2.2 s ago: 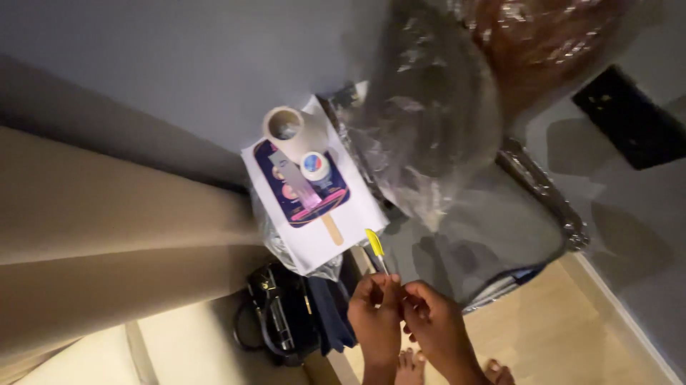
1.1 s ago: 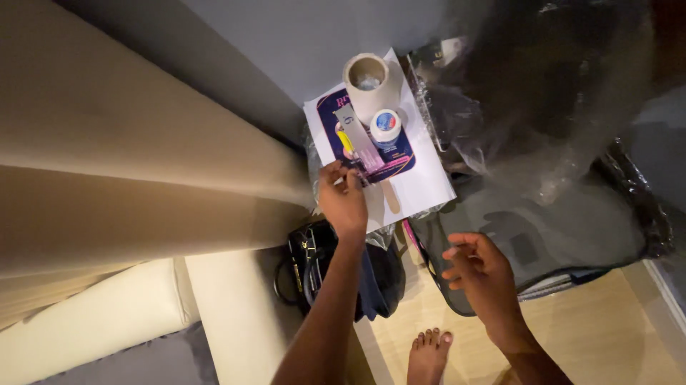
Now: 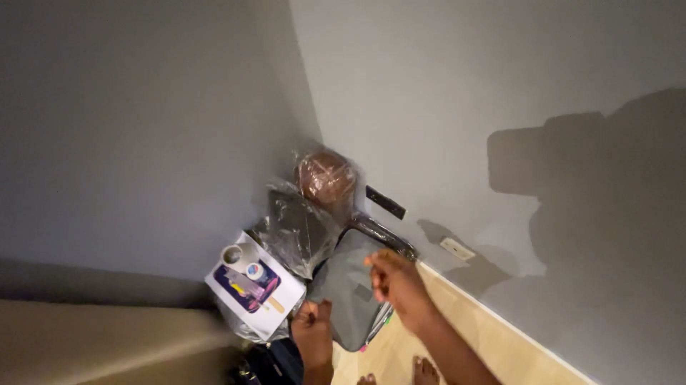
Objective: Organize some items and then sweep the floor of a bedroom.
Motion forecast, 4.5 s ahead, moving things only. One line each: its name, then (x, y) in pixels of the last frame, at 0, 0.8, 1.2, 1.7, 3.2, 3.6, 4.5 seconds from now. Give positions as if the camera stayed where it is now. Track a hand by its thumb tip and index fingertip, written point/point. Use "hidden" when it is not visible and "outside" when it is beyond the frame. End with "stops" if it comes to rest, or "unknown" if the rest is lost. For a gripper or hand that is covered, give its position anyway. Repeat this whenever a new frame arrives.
left hand: (327, 302)/(318, 324) (436, 312)/(440, 310) outside unknown
right hand: (378, 255)/(370, 265) outside unknown

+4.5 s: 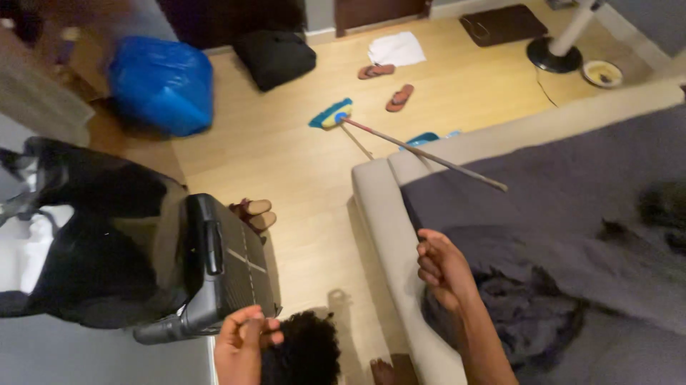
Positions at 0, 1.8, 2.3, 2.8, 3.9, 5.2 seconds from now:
broom with teal and yellow head: (407, 148) (393, 147) (373, 182) (350, 265) outside outside
right hand: (432, 236)/(422, 233) (439, 187)/(443, 190) (422, 231)/(431, 236) (381, 313)/(389, 299) outside unknown

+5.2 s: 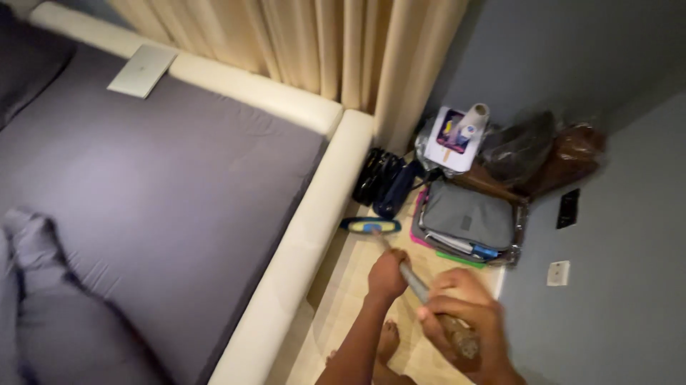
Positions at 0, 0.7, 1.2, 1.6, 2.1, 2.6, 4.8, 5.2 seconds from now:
broom with teal and yellow head: (405, 272) (559, 297) (503, 324) (552, 323) outside outside outside outside
left hand: (410, 266)/(407, 261) (553, 304)/(532, 310) (501, 339)/(482, 335) (555, 331)/(525, 326) outside outside outside outside
right hand: (420, 301)/(430, 299) outside/(682, 357) (562, 357)/(544, 363) (662, 377)/outside outside outside unknown

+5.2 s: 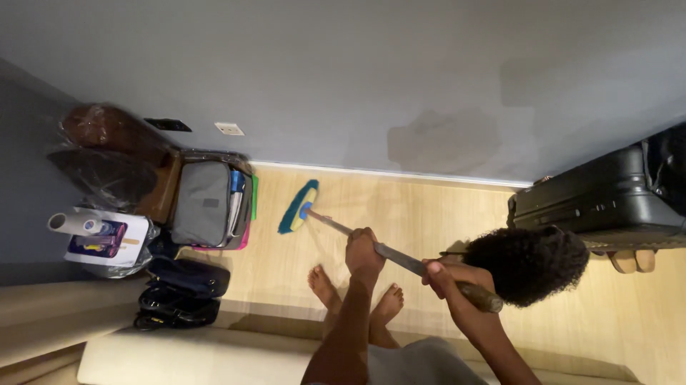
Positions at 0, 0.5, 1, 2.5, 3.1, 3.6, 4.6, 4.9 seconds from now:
broom with teal and yellow head: (384, 251) (508, 289) (501, 252) (502, 300) (306, 232) (316, 291) (318, 284) (354, 292)
left hand: (385, 245)/(376, 241) (507, 279)/(486, 286) (508, 248)/(490, 251) (498, 310)/(485, 307) (329, 227)/(317, 229) (335, 289)/(336, 284) (335, 282)/(328, 284) (380, 288)/(362, 289)
right hand: (441, 265)/(429, 275) (654, 313)/(606, 328) (573, 269)/(543, 280) (598, 306)/(565, 325) (323, 234)/(317, 270) (331, 309)/(311, 333) (340, 287)/(326, 322) (371, 315)/(347, 344)

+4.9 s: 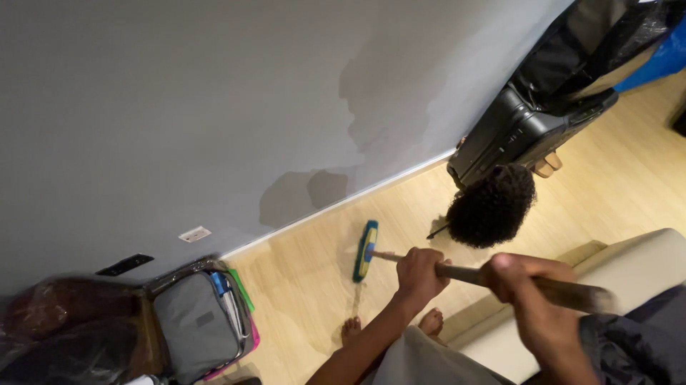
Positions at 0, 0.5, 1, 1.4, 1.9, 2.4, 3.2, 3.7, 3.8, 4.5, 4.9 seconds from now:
broom with teal and yellow head: (448, 271) (397, 307) (427, 297) (450, 299) (345, 336) (435, 313) (394, 333) (528, 311) (542, 307) (406, 304) (481, 272)
left hand: (449, 265)/(436, 275) (397, 304)/(389, 309) (425, 290)/(421, 290) (453, 286)/(438, 299) (356, 325)/(346, 336) (444, 318)/(433, 318) (398, 327)/(389, 331) (515, 313)/(507, 308) (526, 308)/(515, 305) (395, 304)/(387, 298) (466, 276)/(455, 274)
right hand: (501, 256)/(495, 291) (472, 274)/(481, 307) (458, 294)/(473, 326) (576, 305)/(575, 356) (386, 333)/(399, 360) (529, 313)/(531, 344) (457, 330)/(473, 361) (675, 330)/(655, 366) outside (462, 275)/(468, 301) (545, 263)/(526, 293)

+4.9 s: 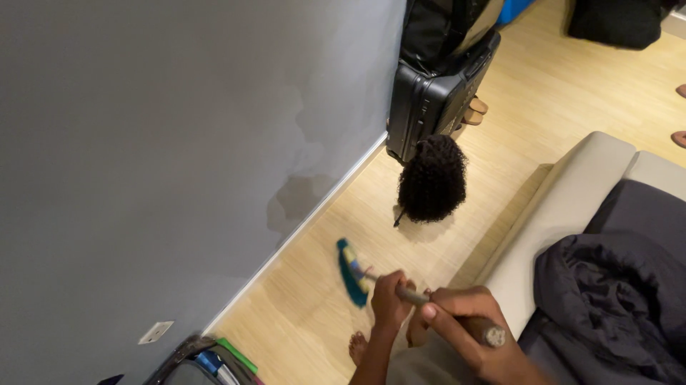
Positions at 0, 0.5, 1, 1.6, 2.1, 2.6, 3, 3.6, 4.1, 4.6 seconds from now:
broom with teal and yellow head: (407, 294) (406, 267) (382, 280) (514, 243) (422, 249) (424, 246) (472, 236) (424, 230) (317, 213) (289, 183)
left hand: (413, 284)/(402, 287) (399, 269)/(393, 275) (378, 281)/(371, 284) (501, 258)/(488, 258) (405, 259)/(401, 259) (413, 246)/(404, 252) (468, 233)/(456, 242) (432, 239)/(414, 243) (344, 228)/(333, 225) (321, 203)/(305, 201)
right hand: (426, 303)/(424, 336) (489, 215)/(491, 260) (427, 248)/(427, 270) (650, 183)/(640, 229) (504, 209)/(501, 224) (483, 231)/(473, 244) (548, 233)/(540, 248) (468, 236)/(454, 230) (309, 228)/(323, 218) (258, 177)/(263, 203)

